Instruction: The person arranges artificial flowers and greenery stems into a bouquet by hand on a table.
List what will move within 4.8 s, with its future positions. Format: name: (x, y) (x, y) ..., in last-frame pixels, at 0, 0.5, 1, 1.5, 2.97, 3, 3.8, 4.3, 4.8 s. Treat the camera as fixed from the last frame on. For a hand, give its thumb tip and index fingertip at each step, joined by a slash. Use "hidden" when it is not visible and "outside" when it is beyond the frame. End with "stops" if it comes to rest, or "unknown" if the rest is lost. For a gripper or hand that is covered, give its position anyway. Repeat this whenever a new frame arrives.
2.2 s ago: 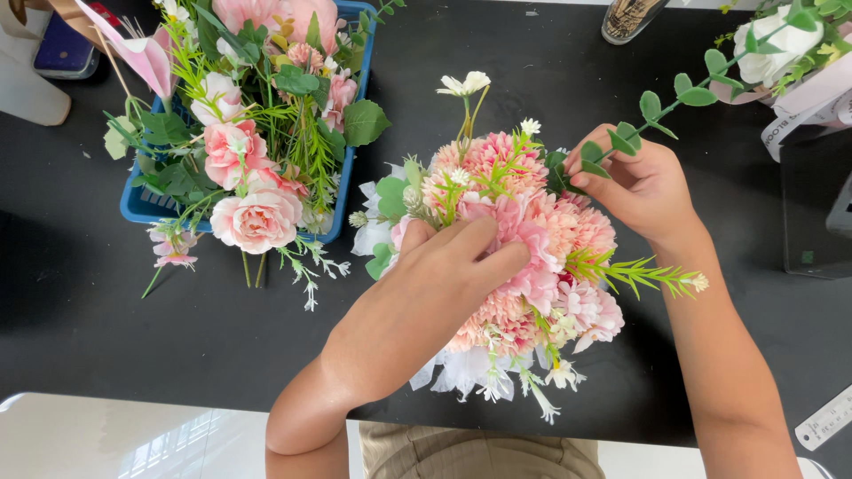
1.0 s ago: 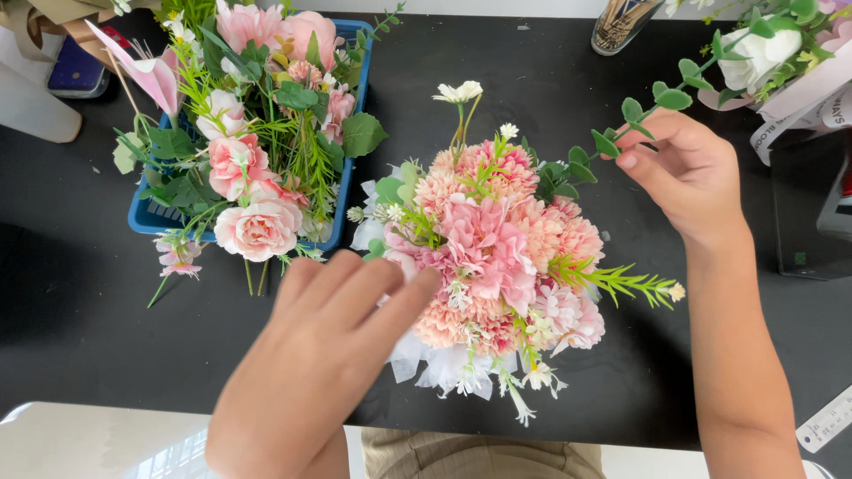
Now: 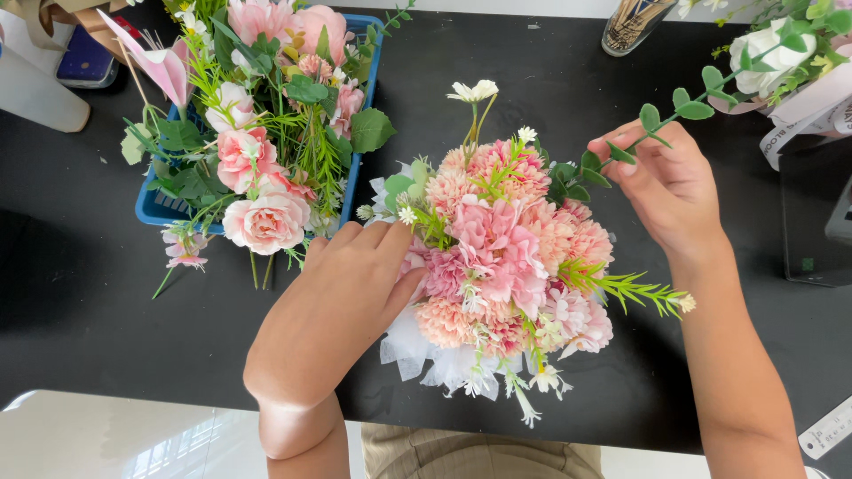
pink flower bouquet with white wrap: (493, 266) (493, 264) (500, 260) (508, 258) (524, 256) (524, 256) (513, 255) (492, 272) (499, 273)
green eucalyptus stem: (672, 114) (671, 113) (673, 124) (663, 112) (725, 192) (726, 195) (728, 293) hidden hidden
left hand: (422, 277)/(400, 267) (423, 272)/(404, 260) (440, 267)/(405, 256) (432, 272)/(408, 254) (425, 294)/(408, 260) (424, 293)/(409, 260) (436, 299)/(423, 255) (438, 322)/(452, 281) (430, 323)/(452, 289)
right hand: (617, 162)/(620, 151) (624, 162)/(622, 141) (571, 154)/(546, 165) (548, 154)/(526, 163) (547, 191)/(533, 191) (548, 192)/(534, 191) (564, 197)/(550, 193) unknown

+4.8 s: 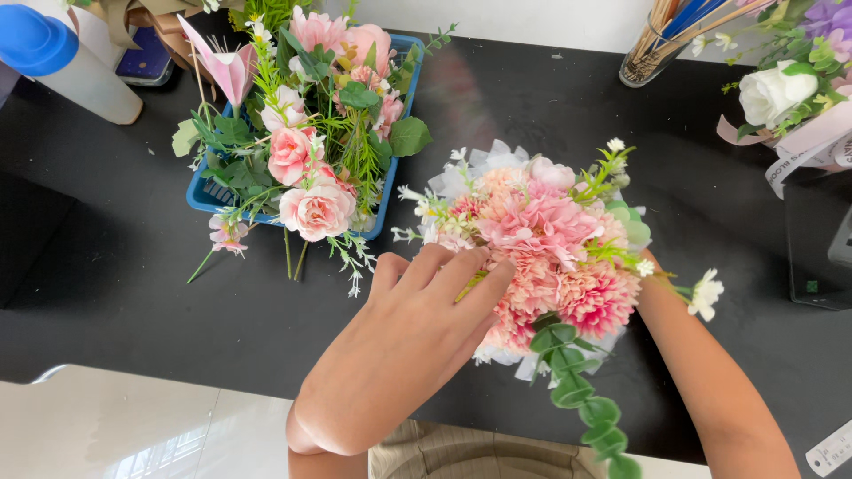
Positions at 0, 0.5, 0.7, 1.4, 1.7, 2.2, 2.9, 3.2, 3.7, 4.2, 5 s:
pink flower bouquet with white wrap: (539, 259) (541, 265) hidden hidden hidden (549, 255) (552, 245) (560, 238) (557, 225) stops
left hand: (475, 301)/(500, 268) (444, 298)/(489, 280) (440, 295)/(483, 269) (367, 293)/(364, 273) (437, 362)/(410, 356) (478, 312)/(477, 300) (481, 259)/(489, 246) (471, 223)/(479, 217) (518, 264)/(559, 260) (521, 262)/(550, 277) (561, 289)/(557, 276)

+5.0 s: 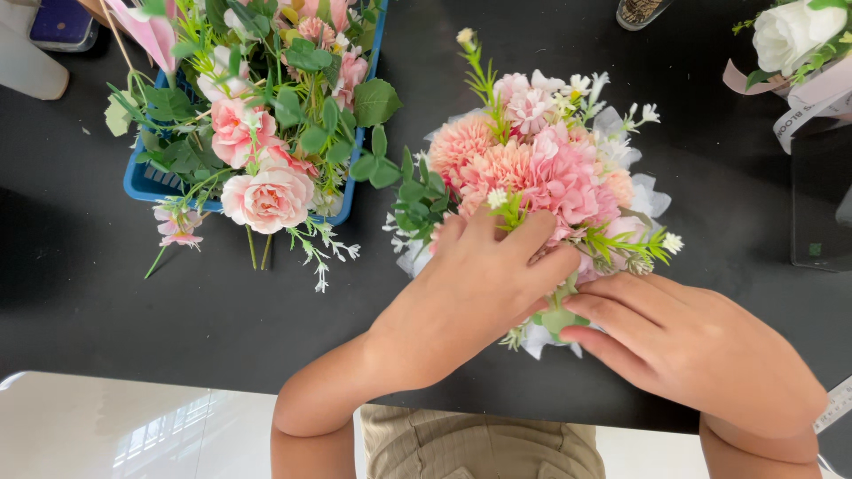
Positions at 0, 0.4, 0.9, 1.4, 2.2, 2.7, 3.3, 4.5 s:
left hand: (542, 276)/(536, 266) (515, 239)/(516, 270) (505, 235)/(501, 271) (511, 292)/(529, 285) (497, 343)/(518, 317) (330, 296)/(382, 243) (300, 191)/(308, 158) (333, 25)/(353, 10)
right hand: (572, 336)/(574, 307) (575, 300)/(587, 296) (547, 325)/(528, 318) (591, 350)/(558, 326) (588, 334)/(553, 293) stops

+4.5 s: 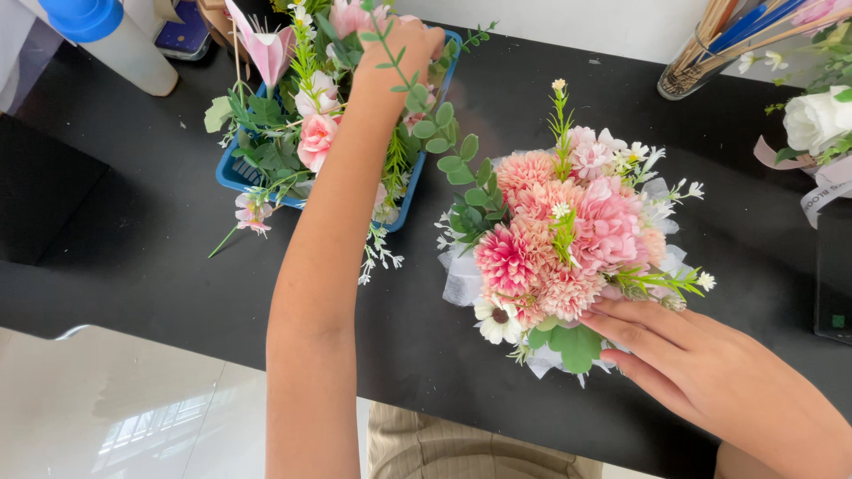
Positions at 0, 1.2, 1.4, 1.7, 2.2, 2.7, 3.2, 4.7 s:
left hand: (408, 64)/(427, 54) outside outside/(367, 3) (383, 7)/(377, 20) (367, 28)/(372, 42) (358, 54)/outside (372, 82)/(364, 49) (316, 26)/(324, 30)

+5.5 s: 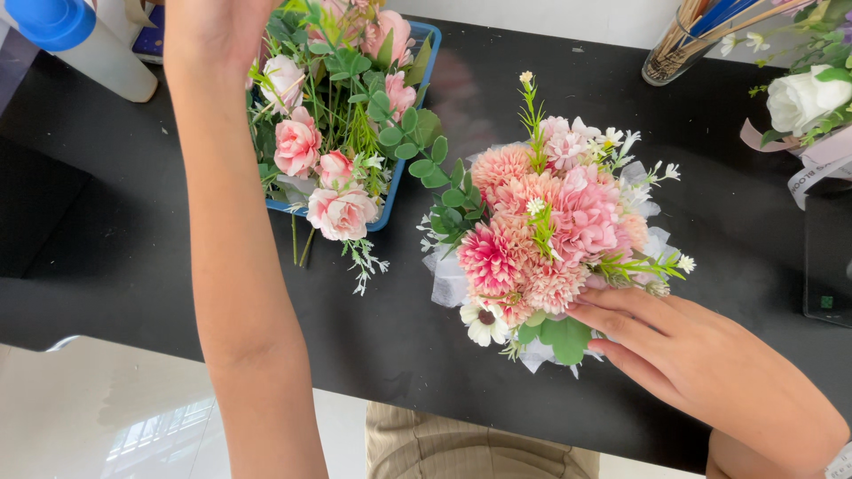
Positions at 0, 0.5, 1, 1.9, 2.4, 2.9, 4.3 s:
pink flower bouquet with white wrap: (551, 236) (552, 237) (557, 245) (570, 248) (572, 248) (573, 243) (559, 236)
green eucalyptus stem: hidden hidden hidden (804, 373) (844, 389) outside (851, 364)
right hand: (607, 347)/(572, 310) (607, 348)/(572, 308) (616, 357)/(581, 315) (737, 376)/(724, 314) unknown

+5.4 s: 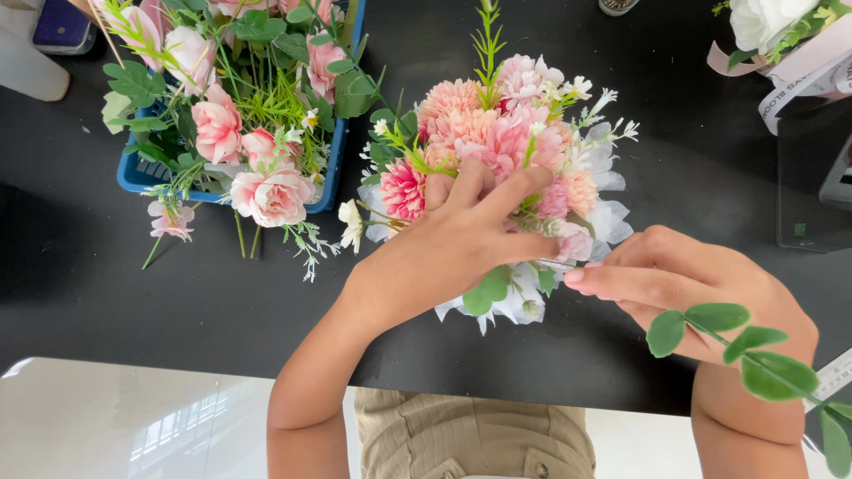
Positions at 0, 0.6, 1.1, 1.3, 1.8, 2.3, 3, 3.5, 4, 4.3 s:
pink flower bouquet with white wrap: (499, 186) (488, 180) (485, 178) (488, 176) (486, 177) (486, 176) (484, 174) (487, 180) stops
green eucalyptus stem: (745, 353) (707, 351) (704, 319) (699, 318) (698, 325) (680, 318) (675, 335) (673, 337) (671, 344) (664, 359)
left hand: (481, 222)/(550, 253) (457, 222)/(540, 236) (465, 219)/(538, 232) (464, 221)/(538, 227) (465, 220)/(531, 228) (455, 223)/(545, 211) (447, 224)/(536, 212) (459, 216)/(488, 206) (463, 214)/(488, 206) (474, 214)/(487, 204)
right hand: (631, 298)/(582, 283) (628, 285)/(555, 291) (583, 284)/(552, 267) (568, 276)/(548, 254) (574, 273)/(542, 268) (561, 258)/(528, 262) (601, 252)/(569, 252) (590, 253)/(559, 260) (567, 244)/(557, 250) (563, 254)/(541, 251)

